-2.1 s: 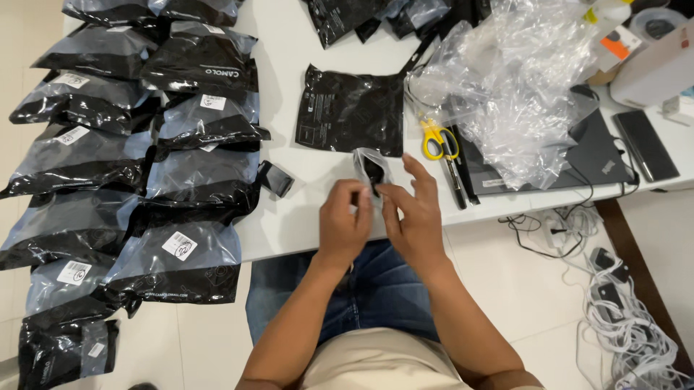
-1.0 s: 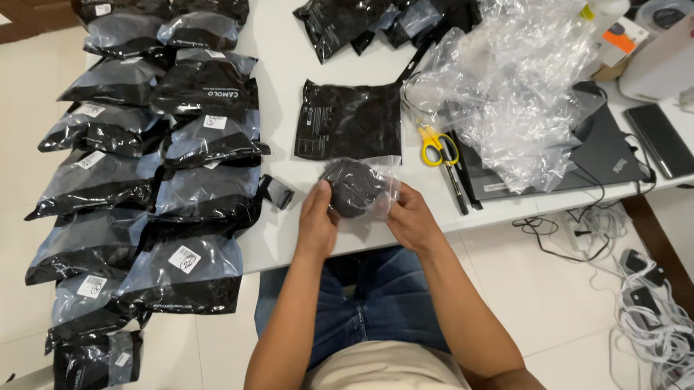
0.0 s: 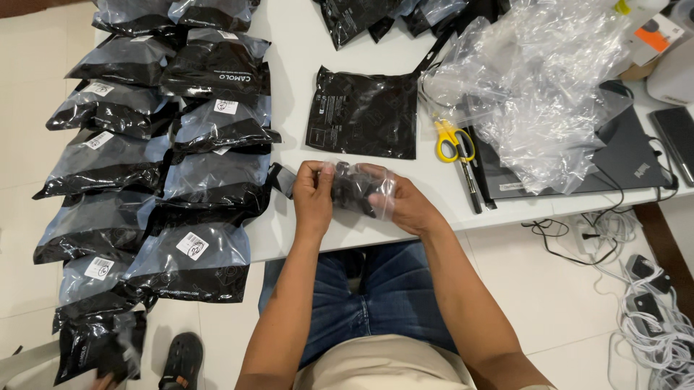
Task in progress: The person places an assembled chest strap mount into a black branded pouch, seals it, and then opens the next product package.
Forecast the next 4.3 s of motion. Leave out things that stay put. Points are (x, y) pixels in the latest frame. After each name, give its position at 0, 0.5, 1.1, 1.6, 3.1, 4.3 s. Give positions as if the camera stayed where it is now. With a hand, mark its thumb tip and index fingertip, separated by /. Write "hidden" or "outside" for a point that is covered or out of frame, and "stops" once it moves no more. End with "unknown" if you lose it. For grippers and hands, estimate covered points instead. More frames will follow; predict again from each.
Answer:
black strap mount: (355, 188) (357, 187) (366, 181) (389, 182) (368, 182) (368, 182)
clear plastic bag: (362, 190) (356, 186) (356, 174) (269, 156) (365, 174) (625, 44)
left hand: (326, 165)/(332, 170) (320, 163)/(321, 169) (326, 159)/(331, 161) (220, 161)/(232, 161) (310, 172)/(316, 159) (319, 197)/(310, 180)
right hand: (365, 200)/(360, 170) (364, 207)/(357, 168) (367, 186)/(369, 169) (386, 181)/(392, 166) (390, 163)/(387, 158) (669, 19)/(647, 34)

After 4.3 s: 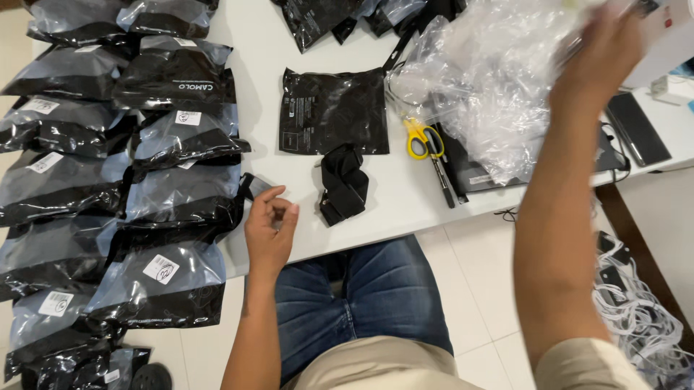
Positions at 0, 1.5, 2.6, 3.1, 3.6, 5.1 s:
black strap mount: (343, 184) (359, 158) (353, 201) (348, 191) (359, 179) (359, 161)
left hand: (294, 206)/(283, 189) (349, 191)/(330, 159) (345, 192)/(335, 157) (358, 239)/(325, 186) (302, 234)/(279, 163) (288, 189)/(323, 153)
right hand: (612, 13)/(594, 27) (373, 146)/(365, 120) (374, 174)/(378, 120) (357, 149)/(351, 126) (353, 126)/(334, 111) (360, 122)/(343, 115)

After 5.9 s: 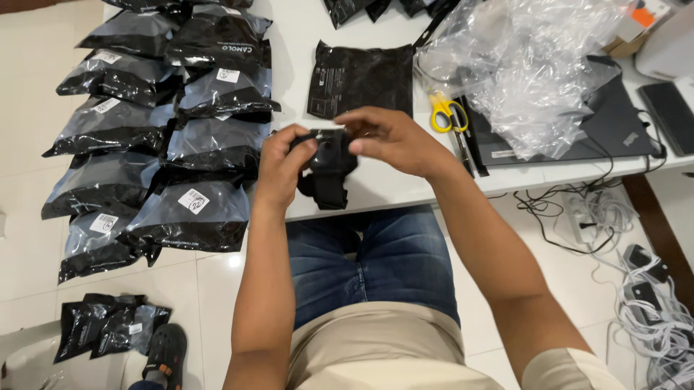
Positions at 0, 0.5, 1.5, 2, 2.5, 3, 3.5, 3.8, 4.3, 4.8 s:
black strap mount: (327, 165) (328, 187) (343, 198) (357, 192) (360, 188) (356, 195) (354, 207) (345, 205) (335, 226) (329, 228)
small black mount adapter: (375, 149) (387, 144) (390, 133) (399, 132) (389, 137) (372, 148) (365, 161) (346, 155) (331, 173) (324, 175)
left hand: (315, 142)/(314, 146) (311, 170)/(309, 169) (336, 174)/(333, 163) (358, 172)/(361, 160) (366, 164)/(369, 151) (362, 165)/(368, 158) (355, 174)/(361, 169) (338, 163)/(347, 162) (323, 173)/(342, 166) (318, 175)/(338, 172)
right hand: (349, 149)/(338, 120) (375, 138)/(369, 130) (393, 133)/(386, 118) (401, 129)/(402, 117) (395, 139)/(390, 120) (379, 145)/(372, 128) (370, 158)/(362, 145) (347, 158)/(343, 140) (357, 187)/(349, 182) (379, 170)/(378, 164)

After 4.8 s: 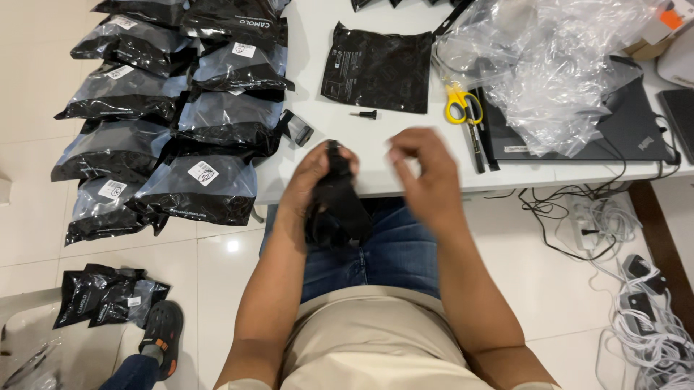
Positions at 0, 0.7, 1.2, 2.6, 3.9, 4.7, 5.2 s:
black strap mount: (336, 208) (320, 203) (320, 205) (337, 203) (340, 213) (351, 226) (356, 228)
black thumb screw: (365, 114) (365, 120) (341, 168) (355, 171) (408, 190) (431, 179) (430, 153)
small black mount adapter: (335, 154) (316, 156) (319, 156) (339, 159) (343, 160) (369, 166) (380, 171)
left hand: (330, 153)/(349, 153) (312, 157)/(327, 155) (313, 156)/(329, 157) (342, 163)/(346, 159) (338, 157)/(355, 163) (354, 166)/(379, 169) (369, 171)/(385, 168)
right hand: (392, 152)/(392, 145) (370, 126)/(371, 119) (345, 171)/(342, 164) (366, 168)/(366, 180) (408, 194)/(417, 188) (444, 184)/(442, 177) (395, 171)/(392, 154)

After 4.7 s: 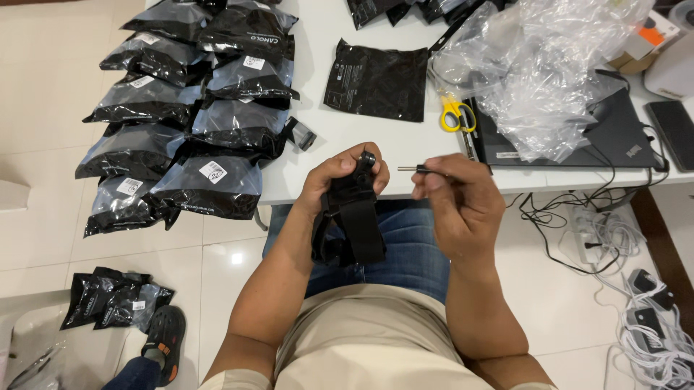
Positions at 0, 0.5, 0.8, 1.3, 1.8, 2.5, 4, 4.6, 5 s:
black strap mount: (350, 219) (354, 219) (363, 220) (365, 234) (363, 232) (352, 219) (363, 213) (368, 208) (373, 204)
black thumb screw: (420, 169) (420, 147) (424, 147) (434, 156) (445, 150) (420, 197) (399, 181) stops
small black mount adapter: (367, 164) (376, 166) (391, 175) (397, 181) (385, 180) (375, 163) (377, 165) (375, 163) (382, 167)
left hand: (353, 162)/(376, 167) (367, 166)/(381, 165) (385, 174)/(386, 172) (391, 175)/(408, 175) (375, 174)/(400, 174) (363, 159)/(389, 164) (371, 163)/(385, 158) (378, 171)/(386, 166) (384, 177)/(382, 173)
right hand: (433, 175)/(431, 169) (389, 165)/(387, 149) (396, 165)/(392, 151) (402, 180)/(402, 157) (400, 180)/(411, 148) (426, 193)/(416, 182) (399, 183)/(402, 180) (402, 183)/(402, 177) (408, 181)/(403, 196)

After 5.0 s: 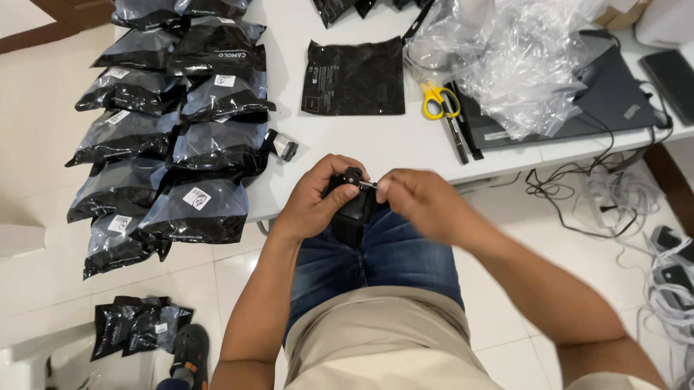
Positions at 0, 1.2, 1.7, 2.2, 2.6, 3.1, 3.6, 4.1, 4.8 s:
black strap mount: (350, 214) (346, 208) (338, 202) (332, 182) (338, 182) (356, 238) (353, 255) (359, 257) (359, 236)
black thumb screw: (372, 185) (366, 173) (392, 189) (398, 185) (403, 181) (411, 175) (395, 212) (393, 214) (381, 204)
small black mount adapter: (354, 175) (345, 165) (363, 178) (373, 197) (374, 206) (348, 188) (345, 194) (358, 197) (359, 190)
left hand: (357, 186)/(355, 181) (349, 175)/(351, 157) (338, 175)/(342, 157) (350, 187)/(353, 170) (353, 194)/(358, 180) (353, 210)/(369, 195) (345, 217)/(366, 203) (356, 217)/(379, 204) (360, 197)/(371, 204)
right hand: (384, 185)/(382, 201) (377, 177)/(377, 184) (374, 199)/(384, 163) (365, 199)/(372, 196) (363, 211)/(373, 203) (420, 174)/(399, 162) (393, 221)/(395, 204) (389, 216)/(386, 206) (377, 213)/(376, 199)

